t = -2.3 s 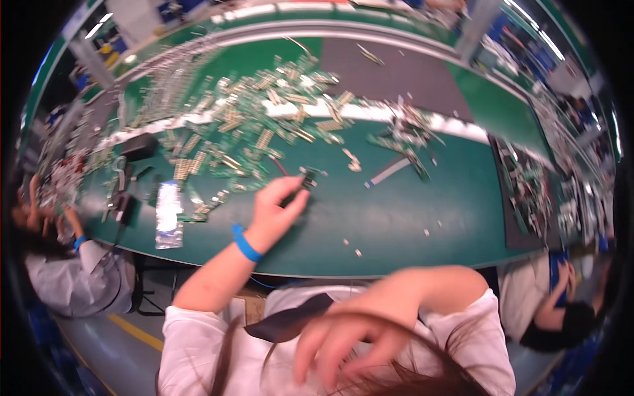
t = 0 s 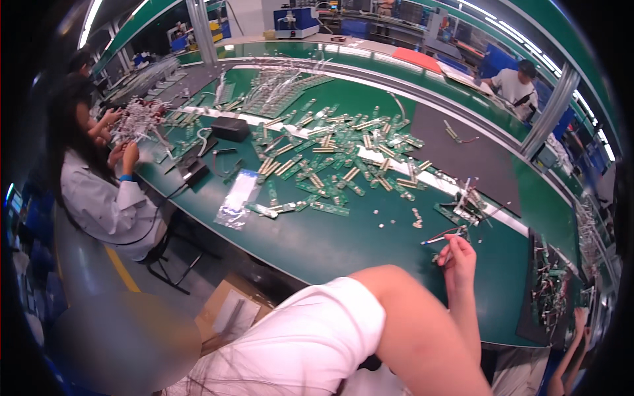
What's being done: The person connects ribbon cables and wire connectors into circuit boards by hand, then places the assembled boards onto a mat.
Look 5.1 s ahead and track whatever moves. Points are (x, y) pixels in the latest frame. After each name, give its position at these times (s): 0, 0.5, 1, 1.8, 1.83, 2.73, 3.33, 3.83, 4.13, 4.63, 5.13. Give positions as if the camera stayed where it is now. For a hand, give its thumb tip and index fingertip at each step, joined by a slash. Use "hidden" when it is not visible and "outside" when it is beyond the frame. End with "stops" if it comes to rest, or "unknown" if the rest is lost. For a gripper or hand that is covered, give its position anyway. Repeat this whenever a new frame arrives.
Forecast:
small circuit board with ribbon cable and red-black wire: (439, 256) (379, 253) (387, 257) (410, 249) (410, 255) (415, 255) (395, 228) (421, 244) (418, 236) (368, 254) (369, 246)
green LED circuit board strip: hidden hidden hidden hidden hidden hidden hidden hidden (332, 192) (350, 235) (345, 259)
right hand: (438, 234)/(430, 232) (386, 228)/(375, 228) (400, 221)/(389, 220) (460, 257)/(446, 262) (479, 271)/(468, 279) (503, 264)/(487, 277) (420, 201)/(408, 206) (372, 245)/(370, 249) (373, 221)/(373, 223) (355, 249)/(360, 237) (354, 255)/(354, 263)

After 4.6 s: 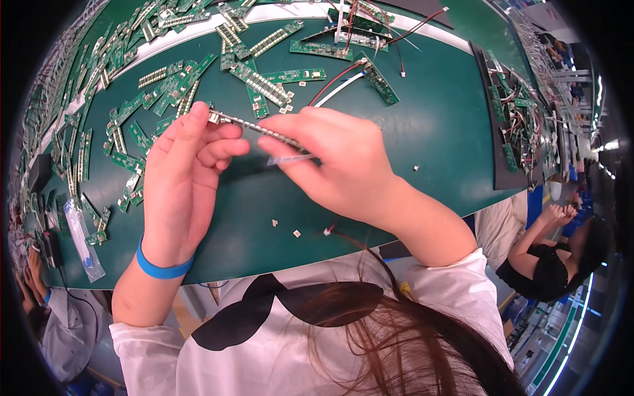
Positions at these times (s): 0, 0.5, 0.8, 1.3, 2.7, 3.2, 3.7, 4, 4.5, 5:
small circuit board with ribbon cable and red-black wire: (292, 158) (299, 136) (295, 156) (299, 99) (292, 162) (290, 163) (343, 162) (338, 160) (281, 162) (286, 161)
green LED circuit board strip: (253, 127) (260, 167) (261, 182) (243, 137) (252, 166) (251, 165) (244, 166) (240, 166) (237, 167) (243, 166)
left hand: (187, 108)/(213, 116) (237, 188)/(242, 169) (242, 204)/(247, 191) (217, 154)/(221, 136) (235, 176)/(248, 155) (236, 174)/(249, 154) (236, 175)/(250, 154) (236, 173)/(246, 155) stops
right hand: (265, 153)/(270, 127) (273, 159)/(277, 170) (271, 177)/(280, 183) (297, 117)/(297, 131) (274, 166)/(282, 166) (269, 166)/(278, 165) (267, 170)/(267, 168) (262, 173)/(261, 169) (256, 170)/(260, 172) (261, 168)/(265, 171)

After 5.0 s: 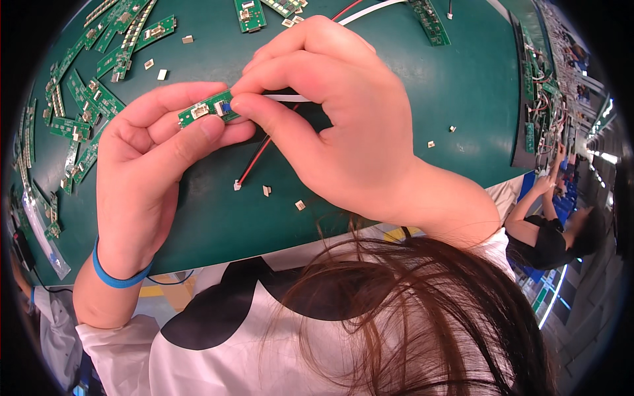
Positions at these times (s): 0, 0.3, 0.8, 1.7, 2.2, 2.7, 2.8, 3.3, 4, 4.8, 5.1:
small circuit board with ribbon cable and red-black wire: (295, 100) (302, 104) (315, 112) (327, 110) (351, 105) (337, 165) (335, 160) (279, 97) (237, 112) (239, 133) (238, 133)
green LED circuit board strip: (220, 107) (226, 107) (253, 105) (230, 96) (202, 113) (178, 141) (173, 145) (143, 116) (206, 142) (224, 164) (227, 167)
left hand: (204, 125)/(224, 86) (208, 124)/(227, 85) (209, 128)/(230, 91) (209, 127)/(220, 69) (170, 148)/(172, 69) (165, 167)/(161, 77) (187, 179)/(170, 91) (155, 129)/(132, 58) (198, 167)/(209, 69) (217, 179)/(246, 116) (222, 166)/(244, 116)
right hand: (251, 110)/(258, 115) (256, 110)/(266, 110) (253, 118)/(272, 98) (240, 104)/(257, 97) (316, 111)/(295, 79) (323, 118)/(319, 104) (325, 100)/(329, 91) (342, 20)/(333, 20) (264, 119)/(284, 121) (283, 139)/(298, 135) (265, 149)/(259, 133)

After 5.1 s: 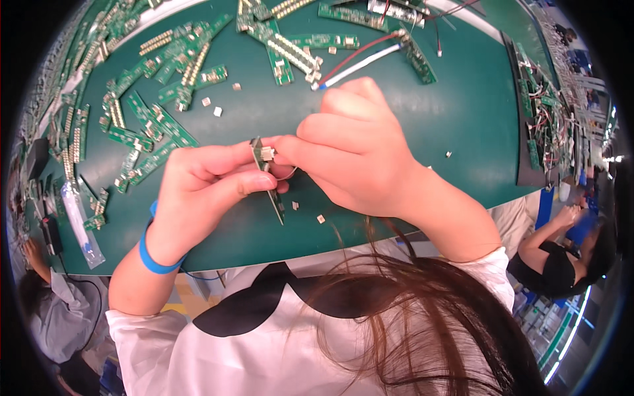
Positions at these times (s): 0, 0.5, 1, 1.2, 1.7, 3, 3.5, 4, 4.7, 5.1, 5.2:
small circuit board with ribbon cable and red-black wire: (277, 153) (548, 170) hidden hidden hidden hidden hidden hidden hidden hidden hidden
green LED circuit board strip: (267, 178) (558, 121) hidden hidden hidden hidden hidden hidden hidden hidden hidden
small circuit board with ribbon cable and red-black wire: (417, 58) (417, 58) (417, 58) (417, 58) (417, 58) (417, 58) hidden hidden (329, 157) (352, 157) (349, 89)
green LED circuit board strip: (192, 75) (201, 73) (210, 71) (206, 88) (297, 136) (284, 180) (269, 109) (283, 117) (290, 122) (294, 123) (297, 124)
left hand: (264, 176)/(281, 143) (187, 96)/(184, 65) (197, 98)/(195, 66) (195, 110)/(184, 68) (233, 150)/(242, 126) (258, 193)/(259, 178) (242, 133)/(239, 116) (253, 139)/(250, 120) (260, 155)/(264, 113) (253, 157)/(258, 120) (255, 158)/(261, 121)
right hand: (295, 166)/(292, 154) (573, 137)/(567, 134) (569, 124)/(569, 124) (566, 120)/(570, 122) (448, 104)/(431, 68) (308, 144)/(305, 141) (359, 61)/(352, 54) (364, 49)/(365, 49) (324, 126)/(329, 123) (334, 121)/(337, 119) (331, 121)/(335, 118)

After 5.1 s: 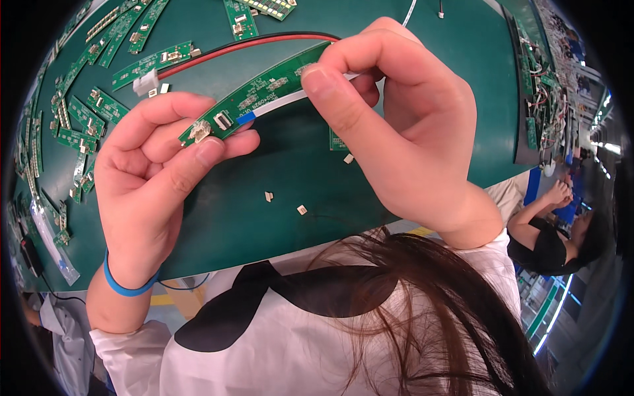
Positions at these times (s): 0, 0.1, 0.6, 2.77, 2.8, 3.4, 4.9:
small circuit board with ribbon cable and red-black wire: (339, 137) (335, 44) (328, 43) (347, 108) (347, 108) (341, 114) (310, 135)
green LED circuit board strip: (254, 94) (257, 95) (257, 104) (252, 111) (252, 111) (253, 114) (243, 117)
right hand: (313, 88)/(318, 84) (309, 88)/(314, 84) (309, 93)/(319, 86) (290, 105)/(308, 97) (291, 105)/(309, 97) (290, 124)/(304, 107) (251, 127)/(266, 110)

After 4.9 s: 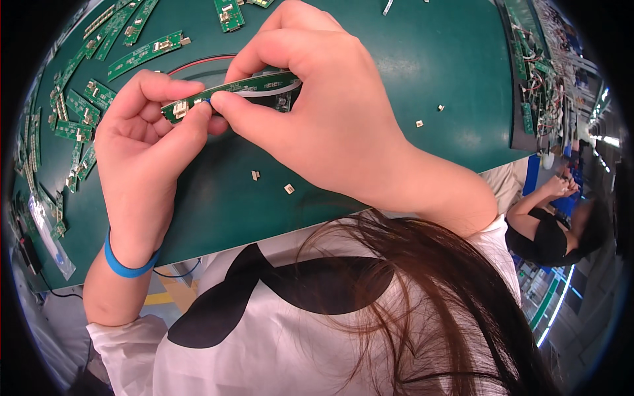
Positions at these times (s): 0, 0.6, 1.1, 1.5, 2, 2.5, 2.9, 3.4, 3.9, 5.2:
small circuit board with ribbon cable and red-black wire: (285, 100) (300, 132) (309, 114) (299, 115) (197, 90) (201, 95) (200, 96) (201, 98) (200, 118) hidden
green LED circuit board strip: (228, 95) (216, 108) (191, 107) (195, 122) (192, 125) (194, 126) (191, 125) (189, 119) (186, 131) hidden
left hand: (198, 110)/(198, 83) (182, 129)/(185, 72) (181, 117)/(182, 55) (187, 133)/(186, 56) (188, 130)/(194, 55) (195, 133)/(203, 58) (196, 132)/(201, 57) (198, 132)/(199, 59) (202, 145)/(202, 75) (133, 75)/(144, 46)
right hand: (234, 102)/(249, 86) (246, 55)/(258, 22) (227, 27)/(217, 36) (220, 91)/(227, 95) (251, 90)/(263, 94) (263, 97)/(277, 103) (259, 93)/(273, 104) (251, 97)/(267, 103) (249, 126)/(270, 123) (578, 117)/(571, 105)

